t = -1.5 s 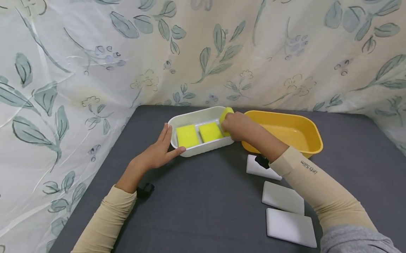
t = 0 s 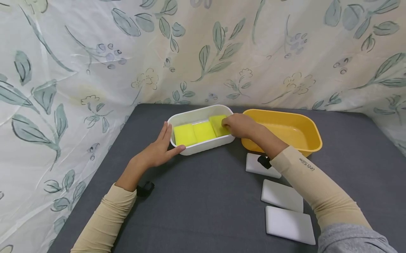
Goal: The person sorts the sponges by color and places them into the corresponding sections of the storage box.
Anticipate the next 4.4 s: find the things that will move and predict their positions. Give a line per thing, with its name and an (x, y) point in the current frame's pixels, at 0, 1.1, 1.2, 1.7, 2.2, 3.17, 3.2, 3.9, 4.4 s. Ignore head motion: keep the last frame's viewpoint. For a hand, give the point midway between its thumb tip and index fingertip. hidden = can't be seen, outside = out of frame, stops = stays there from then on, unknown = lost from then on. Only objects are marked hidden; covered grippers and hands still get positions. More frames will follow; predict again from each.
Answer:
white sponge: (259, 166) (259, 166) (259, 166) (259, 166) (259, 166) (264, 167) (264, 167) (254, 149) (249, 141)
right hand: (225, 128) (308, 147) (311, 147) (308, 154) stops

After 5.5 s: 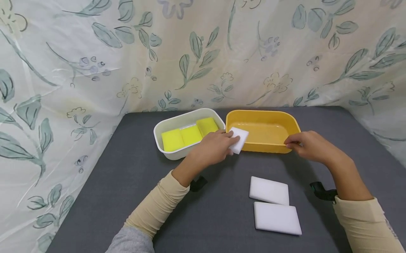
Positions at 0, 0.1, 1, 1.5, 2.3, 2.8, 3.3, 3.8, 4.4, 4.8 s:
left hand: (238, 146) (238, 145) (240, 145) (243, 145) (243, 141) stops

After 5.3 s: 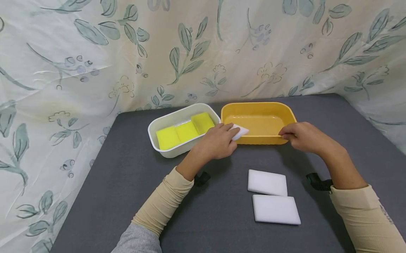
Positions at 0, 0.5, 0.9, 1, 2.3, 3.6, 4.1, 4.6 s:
white sponge: (239, 131) (240, 132) (241, 132) (241, 132) (244, 131) (241, 124) (237, 124) (234, 122)

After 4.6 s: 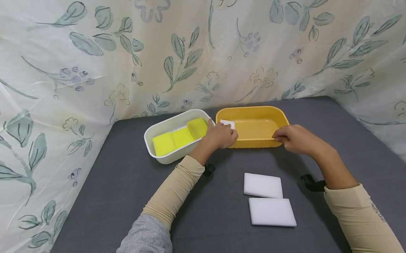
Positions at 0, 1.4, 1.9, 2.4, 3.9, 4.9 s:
white sponge: (263, 186) (263, 186) (265, 187) (264, 187) (265, 186) (251, 158)
left hand: (235, 132) (262, 179) (265, 188) (265, 189) (265, 187) (251, 160)

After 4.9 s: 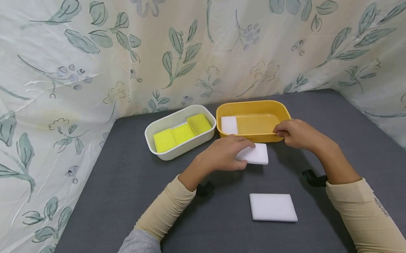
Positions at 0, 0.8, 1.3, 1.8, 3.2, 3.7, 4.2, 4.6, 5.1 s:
white sponge: (252, 154) (248, 148) (251, 144) (251, 141) (250, 138) (251, 134) (249, 133) (251, 132) (258, 129)
left hand: (252, 156) (249, 150) (251, 148) (252, 146) (250, 143) (252, 139) (252, 140) (254, 137) (258, 132)

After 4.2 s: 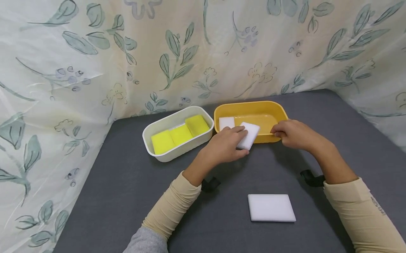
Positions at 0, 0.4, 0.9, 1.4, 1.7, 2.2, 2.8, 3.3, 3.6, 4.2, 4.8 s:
white sponge: (247, 136) (249, 134) (255, 131) (249, 126) (246, 123) (247, 125) (251, 124) (258, 127) (253, 127) (252, 127) (248, 125)
left hand: (250, 142) (252, 139) (256, 134) (249, 128) (248, 128) (243, 125) (244, 129) (248, 129) (244, 135) (257, 129) (260, 143)

